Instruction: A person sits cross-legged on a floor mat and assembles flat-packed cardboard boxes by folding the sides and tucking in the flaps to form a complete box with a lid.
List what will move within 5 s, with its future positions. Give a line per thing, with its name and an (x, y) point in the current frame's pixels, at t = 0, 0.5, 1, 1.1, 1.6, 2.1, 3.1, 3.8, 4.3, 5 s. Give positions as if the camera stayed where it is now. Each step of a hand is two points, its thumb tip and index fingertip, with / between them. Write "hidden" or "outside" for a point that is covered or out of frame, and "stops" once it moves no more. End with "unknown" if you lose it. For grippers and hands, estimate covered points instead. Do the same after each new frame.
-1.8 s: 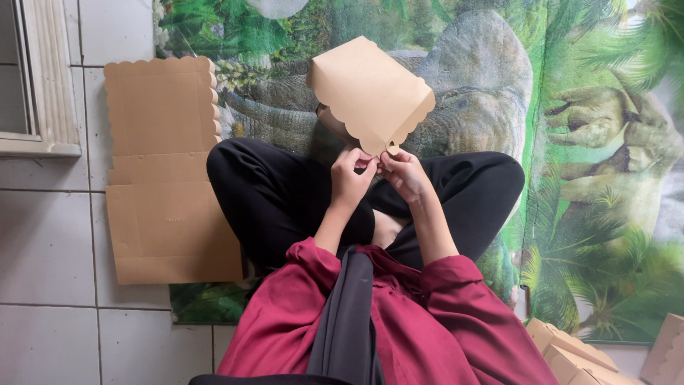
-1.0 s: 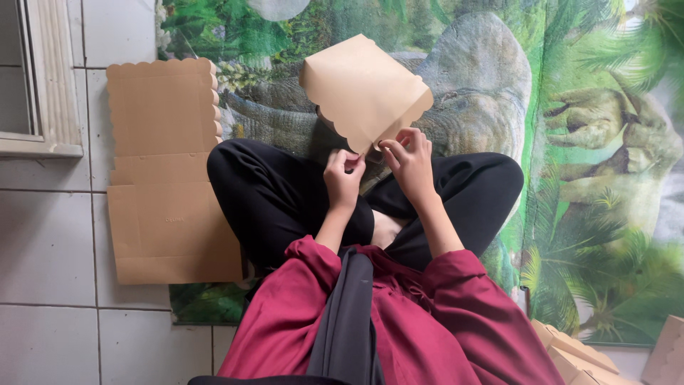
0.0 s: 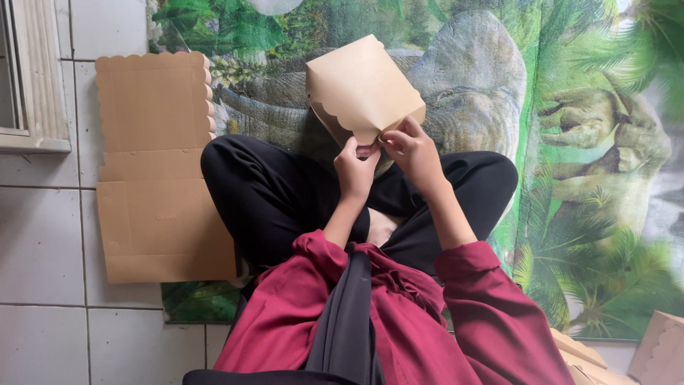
left hand: (378, 145)/(370, 149) (383, 143)/(374, 145) (391, 142)/(381, 145) (389, 143)/(380, 145) (392, 144)/(382, 146) (387, 147)/(379, 149) (392, 142)/(389, 140) (391, 145)/(388, 147) (385, 140)/(387, 136) (376, 139)/(379, 139)
right hand: (381, 144)/(384, 140) (388, 140)/(396, 141) (398, 140)/(402, 134) (397, 140)/(401, 135) (397, 140)/(404, 136) (396, 148)/(401, 148) (400, 138)/(407, 137) (396, 143)/(405, 142) (396, 139)/(405, 135) (389, 150)/(398, 144)

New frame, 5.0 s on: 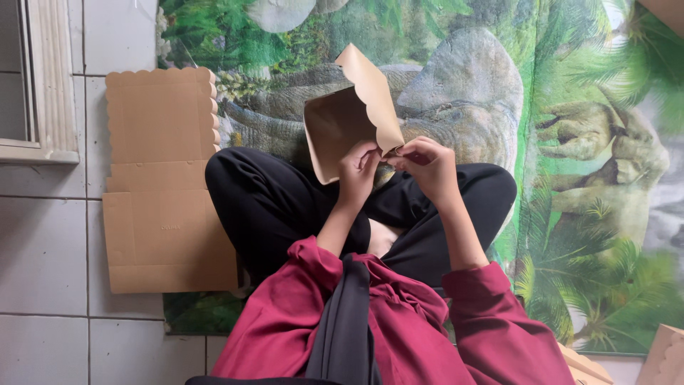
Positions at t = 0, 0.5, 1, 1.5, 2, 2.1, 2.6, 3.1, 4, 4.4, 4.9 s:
brown cardboard box with scalloped lid: (356, 119) (352, 119) (356, 124) (367, 129) (365, 132) (364, 132) (362, 132) (364, 131) (368, 133) (368, 133) (357, 100)
left hand: (377, 151)/(380, 150) (382, 154)/(384, 150) (380, 157)/(382, 155) (407, 163)/(402, 160) (402, 164)/(398, 164) (402, 165)/(397, 164) (397, 160)/(397, 158) (393, 160)/(389, 161) (386, 162)/(387, 160) (387, 150)/(387, 148) (389, 82)/(385, 75)
right hand: (389, 161)/(399, 156) (391, 159)/(400, 155) (390, 161)/(400, 157) (399, 167)/(412, 166) (405, 166)/(411, 169) (406, 165)/(412, 170) (411, 164)/(419, 160) (400, 162)/(403, 161) (398, 161)/(400, 161) (400, 148)/(400, 146) (409, 71)/(410, 69)

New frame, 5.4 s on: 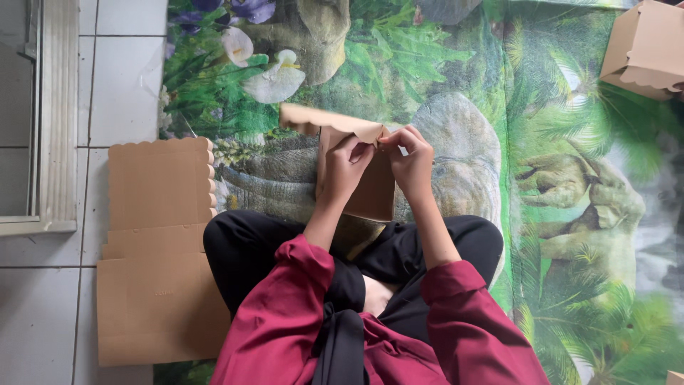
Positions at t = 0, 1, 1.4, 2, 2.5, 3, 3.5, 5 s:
brown cardboard box with scalloped lid: (351, 158) (353, 153) (354, 156) (349, 159) (345, 160) (362, 157) (364, 163) (360, 153)
left hand: (370, 146)/(367, 141) (371, 161)/(369, 162) (377, 177)/(370, 180) (382, 190)/(377, 183) (381, 195)/(372, 190) (306, 189)/(320, 185) (320, 185)/(324, 187) (316, 135)/(322, 141)
right hand: (385, 139)/(383, 141) (381, 161)/(383, 158) (377, 173)/(387, 165) (398, 179)/(395, 174) (385, 185)/(381, 180) (395, 189)/(393, 188) (408, 188)/(405, 177) (399, 149)/(398, 132)

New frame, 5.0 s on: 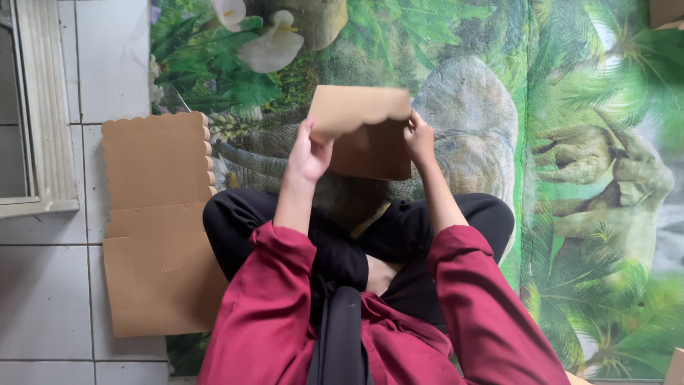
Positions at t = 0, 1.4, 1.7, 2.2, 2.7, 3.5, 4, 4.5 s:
brown cardboard box with scalloped lid: (363, 130) (365, 144) (362, 146) (363, 145) (358, 145) (359, 145) (364, 143) (366, 144)
left hand: (314, 112)/(322, 118) (335, 168)/(319, 165) (338, 175)/(318, 162) (324, 176)/(326, 169) (321, 169)/(322, 168) (329, 172)/(321, 169) (336, 172)/(323, 168) (337, 169)/(324, 166)
right hand: (406, 125)/(405, 106) (415, 117)/(406, 103) (382, 165)/(397, 132) (356, 190)/(339, 158) (356, 199)/(335, 171) (420, 153)/(406, 161) (403, 153)/(409, 145) (394, 161)/(403, 144)

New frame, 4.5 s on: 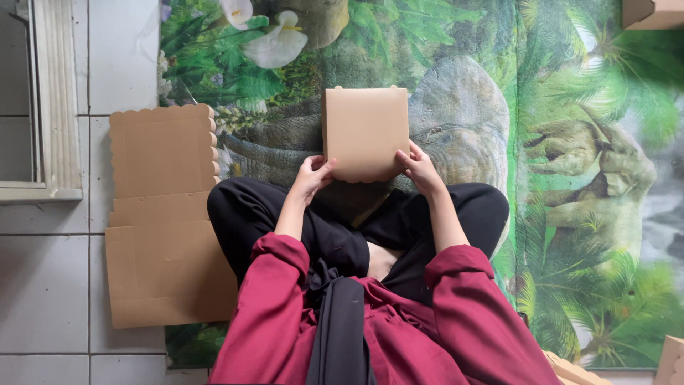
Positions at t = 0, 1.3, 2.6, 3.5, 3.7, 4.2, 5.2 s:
brown cardboard box with scalloped lid: (367, 134) (358, 128) (375, 118) (375, 116) (375, 115) (374, 116) (377, 104)
left hand: (338, 158)/(325, 157) (320, 154)/(319, 156) (356, 176)/(357, 167) (356, 165)/(354, 162) (360, 163)/(357, 164) (357, 166)/(355, 168) (369, 122)/(365, 118)
right hand: (393, 149)/(402, 134) (389, 140)/(398, 127) (369, 177)/(373, 173) (365, 171)/(370, 166) (366, 168)/(370, 164) (359, 173)/(367, 170) (381, 125)/(380, 121)

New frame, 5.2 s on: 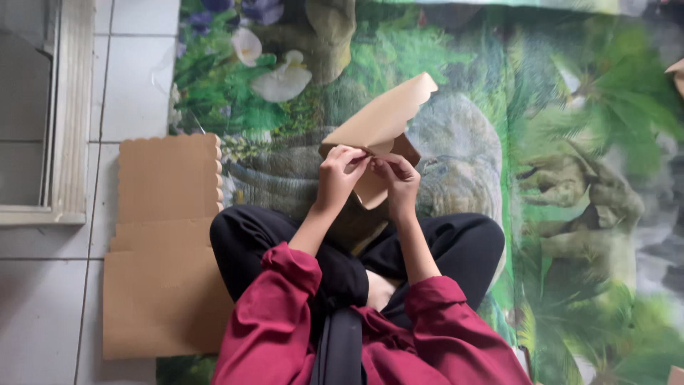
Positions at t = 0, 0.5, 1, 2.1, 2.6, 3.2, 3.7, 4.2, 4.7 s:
brown cardboard box with scalloped lid: (376, 141) (381, 140) (381, 144) (380, 151) (387, 149) (385, 151) (384, 161) (381, 157) (379, 157)
left hand: (369, 158)/(365, 154) (359, 148)/(356, 144) (362, 153)/(357, 151) (364, 160)/(356, 159) (362, 165)/(355, 163) (363, 177)/(357, 175) (360, 183)/(356, 180) (367, 186)/(361, 184) (362, 196)/(363, 197)
right hand: (380, 160)/(379, 157) (374, 149)/(371, 146) (369, 157)/(372, 152) (375, 158)/(375, 155) (370, 169)/(368, 164) (370, 183)/(369, 172) (370, 192)/(376, 187) (374, 190)/(378, 184) (371, 189)/(379, 190)

